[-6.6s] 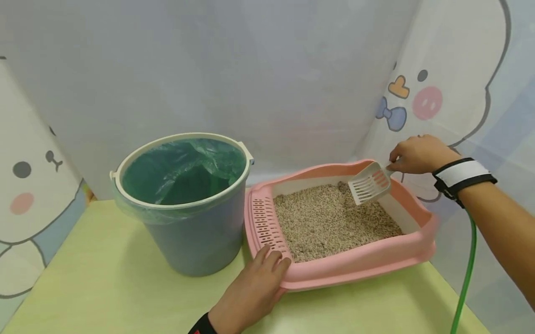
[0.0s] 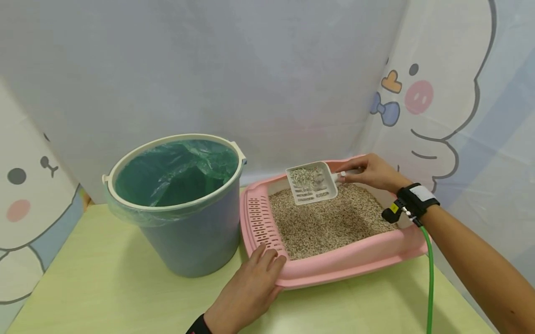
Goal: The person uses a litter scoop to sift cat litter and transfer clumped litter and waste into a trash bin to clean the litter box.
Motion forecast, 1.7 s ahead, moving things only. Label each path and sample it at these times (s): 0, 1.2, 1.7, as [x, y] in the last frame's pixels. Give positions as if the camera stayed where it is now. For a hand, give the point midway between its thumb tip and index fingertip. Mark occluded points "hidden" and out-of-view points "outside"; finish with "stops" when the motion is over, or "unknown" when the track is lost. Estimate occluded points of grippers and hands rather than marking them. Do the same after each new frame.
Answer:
white slotted litter scoop: [313, 183] [321, 171] [313, 158]
right hand: [342, 176] [347, 166] [340, 151]

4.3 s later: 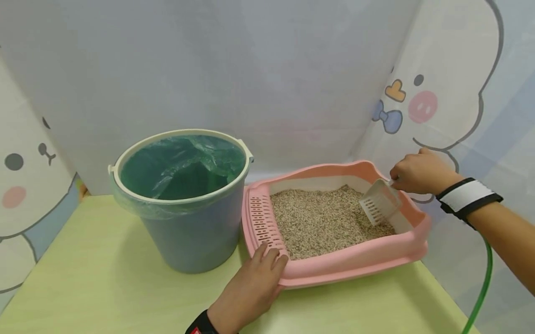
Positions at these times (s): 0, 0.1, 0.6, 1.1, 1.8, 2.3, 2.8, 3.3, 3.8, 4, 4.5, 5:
white slotted litter scoop: [380, 201] [386, 205] [391, 210] [369, 211] [342, 214] [324, 213] [310, 218] [312, 198] [314, 186] [309, 186] [309, 181] [314, 173]
right hand: [401, 185] [402, 183] [393, 185] [379, 191] [354, 200] [339, 198] [326, 202] [332, 193] [338, 185] [337, 182] [339, 175] [341, 169]

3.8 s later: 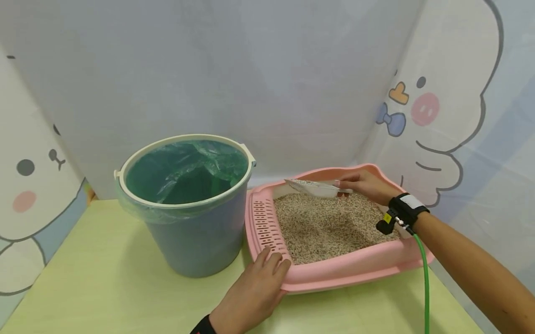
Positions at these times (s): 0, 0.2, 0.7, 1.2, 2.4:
white slotted litter scoop: [317, 189] [312, 189] [312, 184] [316, 176] [239, 148]
right hand: [341, 188] [340, 185] [342, 179] [344, 172] [275, 139]

